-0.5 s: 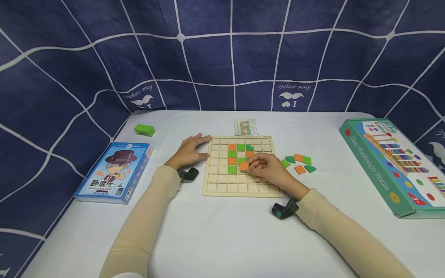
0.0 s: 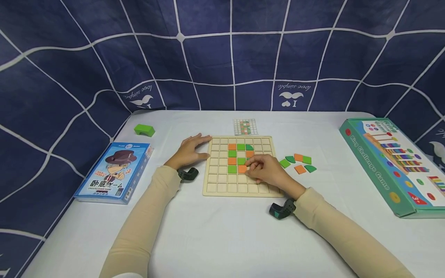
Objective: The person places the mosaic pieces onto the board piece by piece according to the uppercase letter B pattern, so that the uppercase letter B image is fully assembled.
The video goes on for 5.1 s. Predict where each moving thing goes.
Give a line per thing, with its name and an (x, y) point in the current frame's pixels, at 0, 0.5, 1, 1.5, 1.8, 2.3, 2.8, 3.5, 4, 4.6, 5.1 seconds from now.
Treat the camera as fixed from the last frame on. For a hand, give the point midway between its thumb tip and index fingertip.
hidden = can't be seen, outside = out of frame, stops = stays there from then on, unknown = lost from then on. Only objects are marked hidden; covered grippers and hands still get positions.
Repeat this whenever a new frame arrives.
dark green quarter-circle tile: (290, 159) (290, 159) (290, 159) (290, 159) (290, 159) (290, 159) (290, 159) (290, 157) (293, 150) (296, 147) (285, 146)
right hand: (244, 171) (244, 172) (244, 172) (253, 164) (268, 155) (285, 151) (290, 156) (291, 160) (292, 151) (293, 146) (285, 147)

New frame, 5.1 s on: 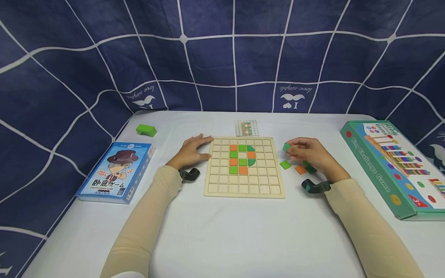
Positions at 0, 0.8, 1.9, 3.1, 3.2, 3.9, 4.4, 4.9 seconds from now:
dark green quarter-circle tile: (286, 148) (261, 164) (253, 170) stops
right hand: (286, 149) (261, 163) (252, 172) (284, 146) (290, 144) (302, 147) (302, 153) (299, 155)

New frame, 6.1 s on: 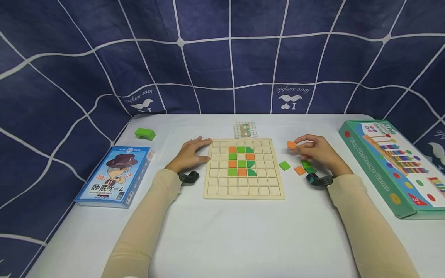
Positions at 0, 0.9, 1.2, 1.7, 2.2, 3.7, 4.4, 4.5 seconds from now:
orange square tile: (291, 145) (266, 147) (255, 151) (239, 161) (235, 171) (232, 181) stops
right hand: (294, 147) (269, 150) (258, 153) (241, 164) (238, 173) (241, 174) (281, 160) (283, 159)

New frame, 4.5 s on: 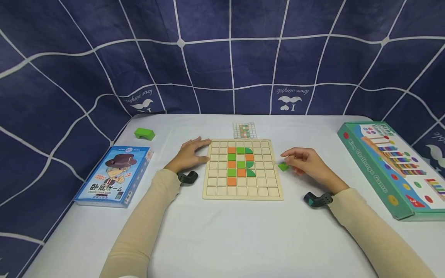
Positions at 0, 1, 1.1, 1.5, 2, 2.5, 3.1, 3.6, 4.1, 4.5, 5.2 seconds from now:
light green square tile: (283, 166) (283, 166) (283, 166) (282, 164) (277, 165) (264, 168) (246, 177) (236, 184) (232, 189) stops
right hand: (282, 160) (287, 167) (286, 168) (286, 168) (281, 167) (267, 172) (248, 180) (239, 187) (234, 193) (234, 195) (238, 189)

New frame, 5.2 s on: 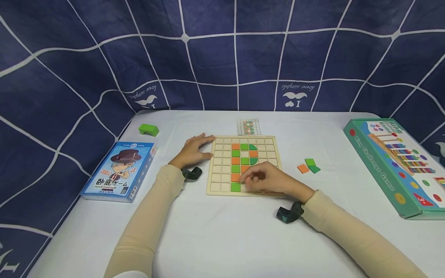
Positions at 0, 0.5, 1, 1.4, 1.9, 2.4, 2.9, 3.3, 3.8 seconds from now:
orange square tile: (303, 168) (303, 168) (303, 168) (303, 168) (303, 168) (303, 168) (300, 167) (294, 164) (274, 171)
right hand: (241, 186) (261, 170) (290, 164) (301, 164) (306, 165) (306, 169) (305, 170) (298, 169) (278, 174)

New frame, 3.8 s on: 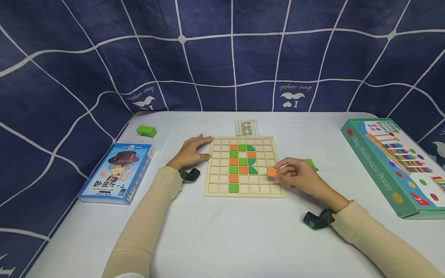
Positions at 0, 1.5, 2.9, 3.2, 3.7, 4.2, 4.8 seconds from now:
orange square tile: (272, 171) (244, 188) stops
right hand: (276, 175) (246, 192) (288, 149) (307, 144) (311, 151) (309, 157) (311, 160)

